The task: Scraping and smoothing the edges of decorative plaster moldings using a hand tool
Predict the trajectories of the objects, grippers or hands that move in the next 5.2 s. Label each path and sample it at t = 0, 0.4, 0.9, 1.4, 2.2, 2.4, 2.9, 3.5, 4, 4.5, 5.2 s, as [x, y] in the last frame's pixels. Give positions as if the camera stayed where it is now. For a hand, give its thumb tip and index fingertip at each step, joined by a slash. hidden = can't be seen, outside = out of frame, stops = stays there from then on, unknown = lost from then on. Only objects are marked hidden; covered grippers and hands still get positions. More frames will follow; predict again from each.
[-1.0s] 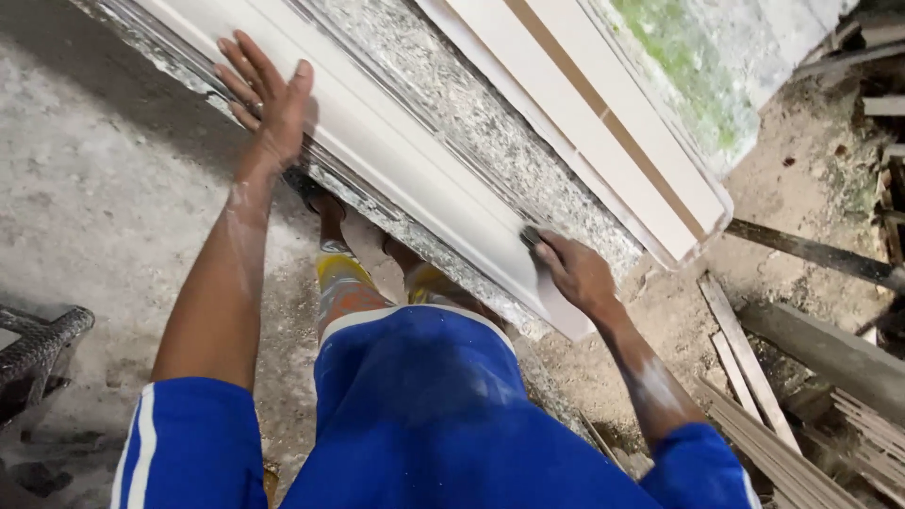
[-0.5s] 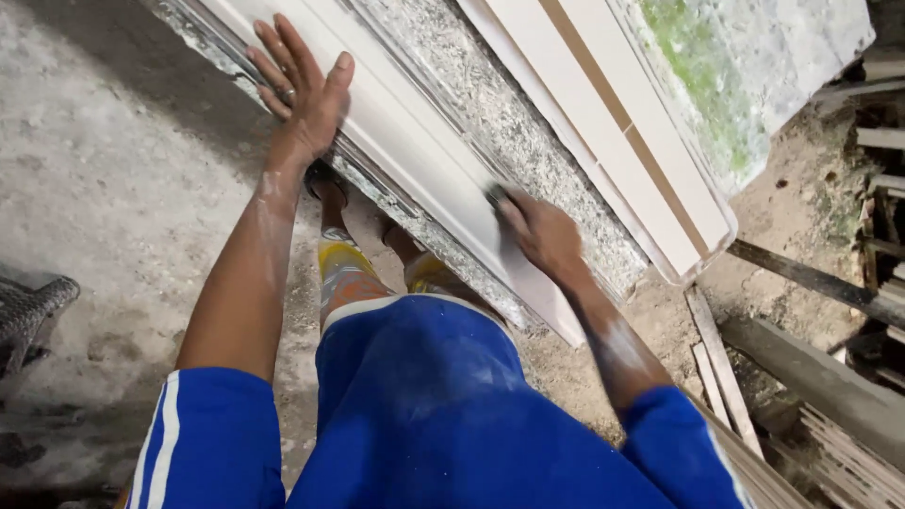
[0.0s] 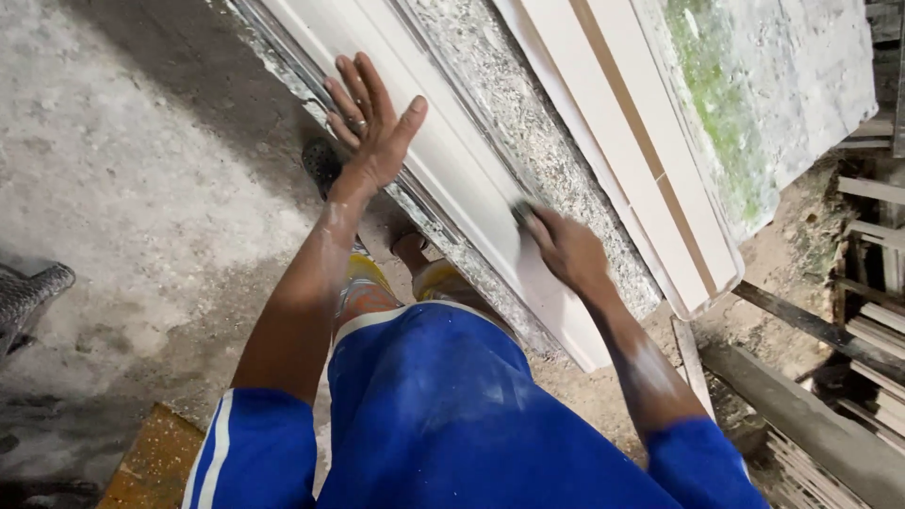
small dark hand scraper: [522, 211] [454, 131] outside outside outside outside outside outside outside hidden hidden
left hand: [416, 108]/[361, 57] [379, 87]/[315, 38] outside outside outside outside outside unknown
right hand: [523, 217]/[525, 201] [451, 130]/[456, 120] outside outside outside outside outside outside outside unknown

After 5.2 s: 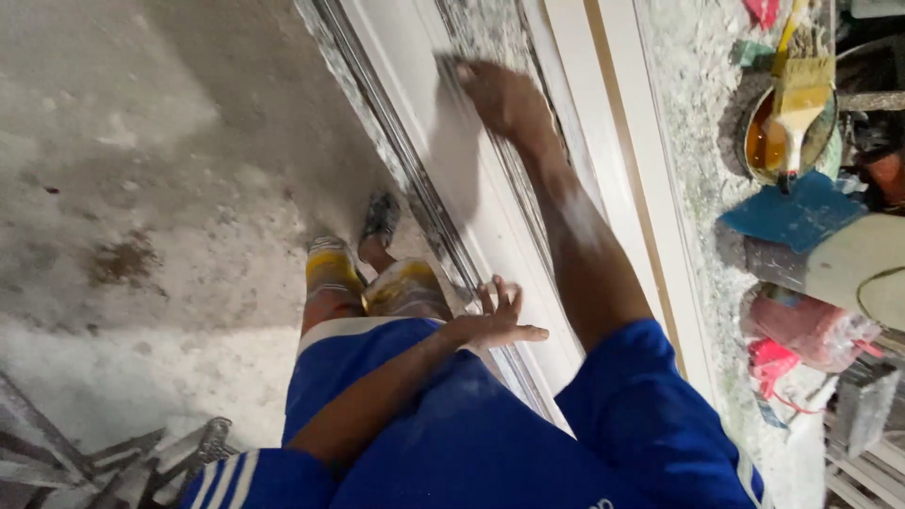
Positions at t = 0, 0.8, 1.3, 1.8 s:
small dark hand scraper: [450, 65] outside outside [418, 11]
left hand: [542, 326]/[518, 286] outside outside outside
right hand: [465, 73]/[462, 67] outside [410, 2]/outside outside/[431, 14]

